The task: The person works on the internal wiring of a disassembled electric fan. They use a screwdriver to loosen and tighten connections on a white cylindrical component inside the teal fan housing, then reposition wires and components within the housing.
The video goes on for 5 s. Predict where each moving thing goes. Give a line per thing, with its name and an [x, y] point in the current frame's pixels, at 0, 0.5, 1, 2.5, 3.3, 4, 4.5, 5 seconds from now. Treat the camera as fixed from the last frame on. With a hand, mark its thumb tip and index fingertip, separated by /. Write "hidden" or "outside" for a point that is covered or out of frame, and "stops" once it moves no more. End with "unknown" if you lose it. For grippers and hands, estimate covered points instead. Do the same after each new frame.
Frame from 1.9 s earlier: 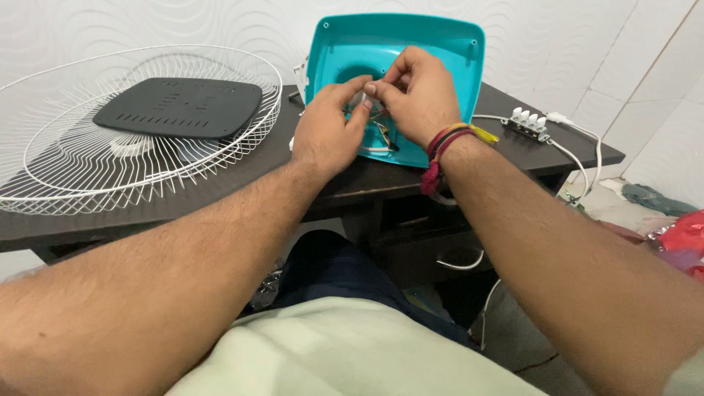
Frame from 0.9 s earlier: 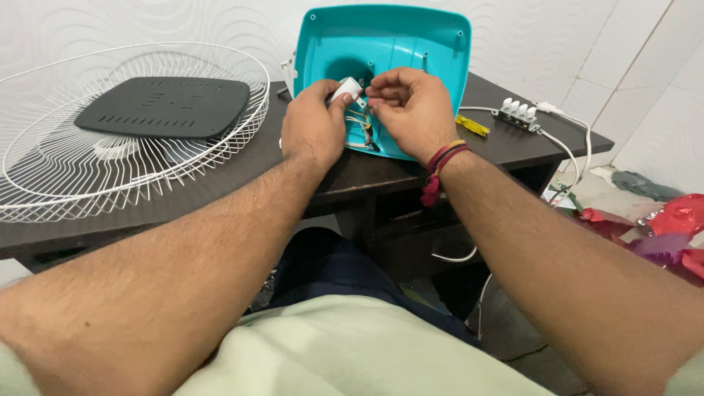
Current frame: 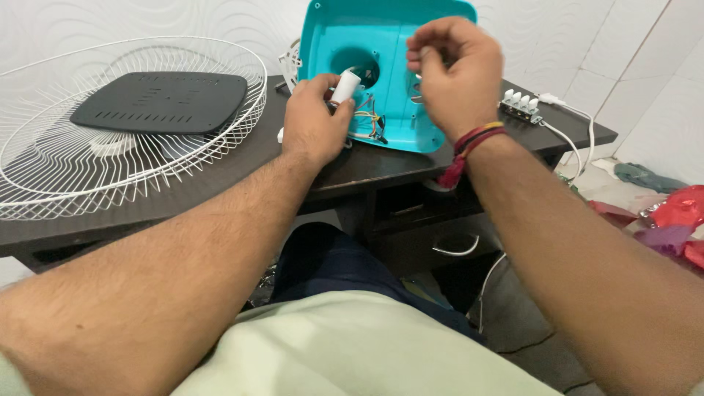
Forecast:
teal fan housing: [385, 68] [385, 70] [393, 69] [403, 69] stops
white cylindrical capacitor: [345, 87] [352, 88] [360, 93] [369, 104] [371, 104] [369, 103] stops
left hand: [349, 103]/[338, 83] [357, 104]/[344, 85] [364, 106]/[355, 91] [299, 135]/[291, 104] [288, 141]/[287, 120] [292, 138]/[278, 127] [284, 127]/[276, 118] [289, 126]/[282, 123]
right hand: [426, 47]/[417, 38] [446, 93]/[473, 76] [446, 86]/[464, 68] [383, 97]/[382, 97] [385, 99]/[383, 99] [383, 97]/[382, 96] stops

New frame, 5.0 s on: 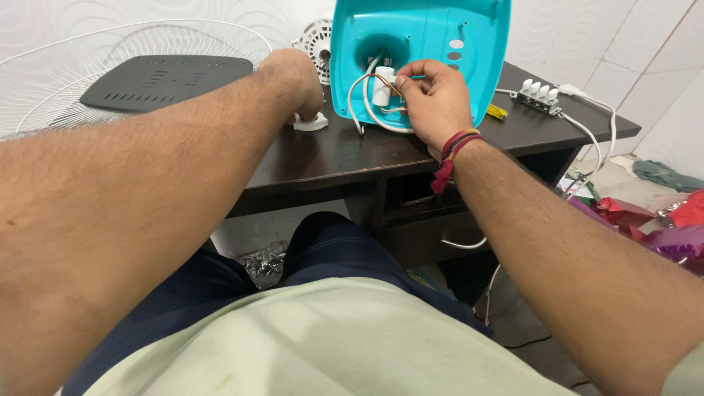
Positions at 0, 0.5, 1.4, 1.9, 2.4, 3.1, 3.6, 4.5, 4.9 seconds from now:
white plastic ring nut: [311, 122] [311, 122] [312, 121] [320, 122] [326, 136] stops
left hand: [303, 114]/[295, 111] [306, 117]/[295, 107] [304, 115]/[296, 115] [312, 129]/[307, 108] [327, 148]/[318, 122] [333, 141]/[320, 130] [325, 135]/[308, 122] [323, 131]/[313, 120] [327, 134]/[309, 126]

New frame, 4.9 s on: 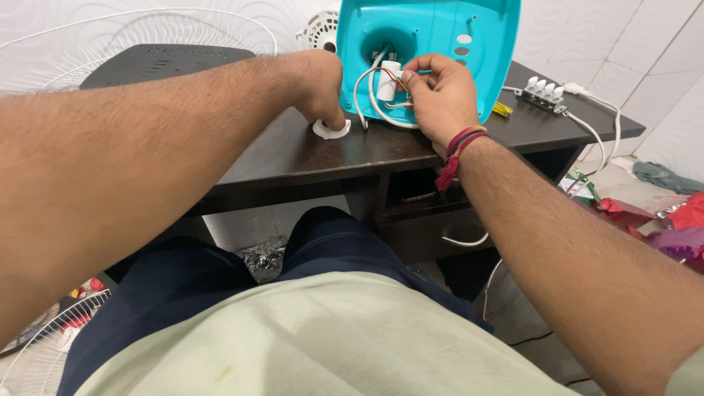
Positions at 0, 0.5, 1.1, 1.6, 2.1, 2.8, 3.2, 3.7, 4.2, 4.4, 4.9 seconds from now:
white plastic ring nut: [331, 128] [331, 128] [331, 128] [331, 130] [329, 126] [324, 112] [314, 113] stops
left hand: [330, 129]/[312, 120] [329, 133]/[314, 117] [315, 109]/[326, 104] [337, 127]/[327, 122] [323, 113]/[325, 102] [323, 124]/[320, 100] [301, 124]/[304, 108] [313, 118]/[330, 104] [309, 124]/[329, 122] [310, 122]/[325, 116] [323, 135]/[323, 130]

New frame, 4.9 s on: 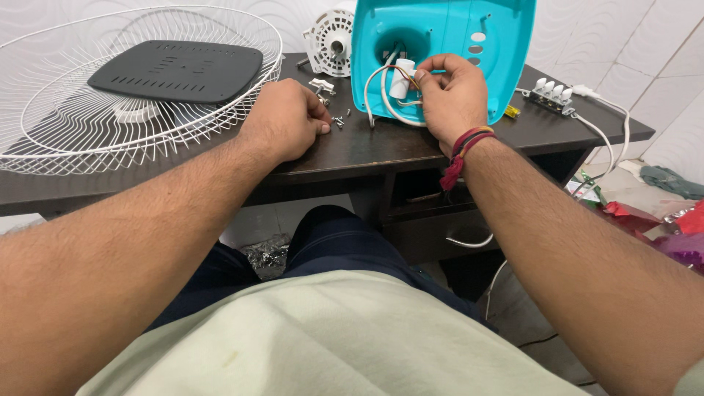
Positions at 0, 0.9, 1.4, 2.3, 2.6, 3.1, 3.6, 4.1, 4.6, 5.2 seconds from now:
white cylindrical capacitor: [401, 79] [401, 78] [402, 76] [400, 78] [400, 79] [401, 80] [400, 82] [399, 84] [395, 90] [391, 94]
white plastic ring nut: [321, 102] [321, 102] [321, 102] [313, 104] [349, 112] [345, 118] [330, 117] [339, 108] stops
small metal screw: hidden hidden hidden hidden hidden hidden hidden [334, 88] [372, 70] [414, 66]
left hand: [327, 129]/[327, 124] [310, 130]/[287, 106] [302, 132]/[287, 123] [299, 116]/[289, 106] [334, 121]/[338, 115] [335, 130]/[339, 113] [322, 128]/[320, 99] [331, 88]/[331, 81] [367, 74]/[365, 66] [409, 64]/[412, 55]

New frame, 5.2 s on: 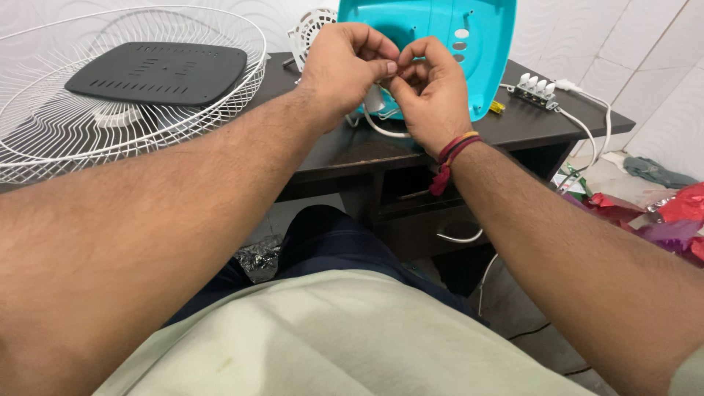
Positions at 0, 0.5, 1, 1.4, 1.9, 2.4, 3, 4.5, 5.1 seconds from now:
white cylindrical capacitor: [374, 97] [374, 99] [381, 87] [375, 72] [381, 71] [384, 75] stops
small metal screw: [396, 68] [394, 67] [401, 70] [407, 73] [404, 86] [404, 79] [405, 78] [404, 73] [405, 71]
left hand: [391, 67]/[393, 58] [390, 72]/[380, 65] [381, 86]/[374, 73] [381, 66]/[374, 61] [387, 72]/[382, 57] [389, 75]/[379, 60] [390, 77]/[381, 57] [395, 74]/[389, 50] [395, 76]/[387, 61]
right hand: [388, 77]/[395, 66] [388, 76]/[387, 71] [397, 70]/[401, 67] [423, 65]/[422, 61] [416, 78]/[419, 75] [407, 78]/[411, 72] [409, 78]/[409, 74] [408, 71]/[412, 67] [408, 70]/[409, 68]

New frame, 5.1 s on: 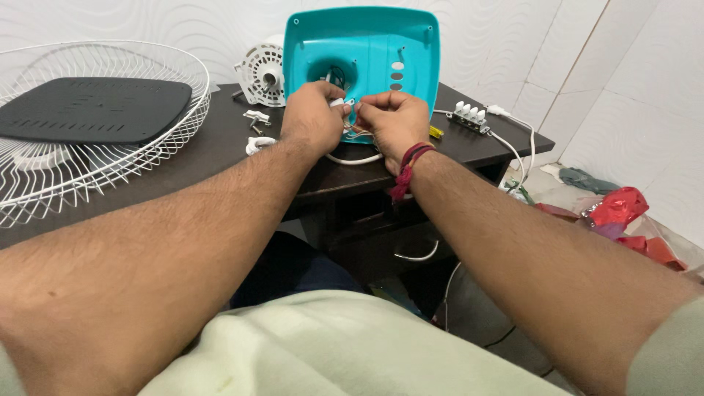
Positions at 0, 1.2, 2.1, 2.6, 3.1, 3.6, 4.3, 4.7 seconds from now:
white cylindrical capacitor: [340, 109] [311, 90] [335, 116] [334, 119] [330, 115] [327, 118] [330, 127] [331, 127]
small metal screw: [356, 105] hidden [359, 112] [349, 108] [339, 110] [338, 112] stops
left hand: [348, 109]/[340, 96] [317, 88]/[307, 74] [340, 113]/[337, 95] [330, 116]/[335, 101] [330, 113]/[337, 101] [329, 115]/[337, 110] [333, 121]/[328, 112] [335, 118]/[329, 107]
right hand: [359, 104]/[360, 101] [413, 87]/[412, 86] [362, 113]/[364, 112] [352, 112]/[353, 112] [342, 113]/[345, 113] [340, 115]/[339, 114] [345, 120]/[350, 117] [343, 117]/[344, 116]

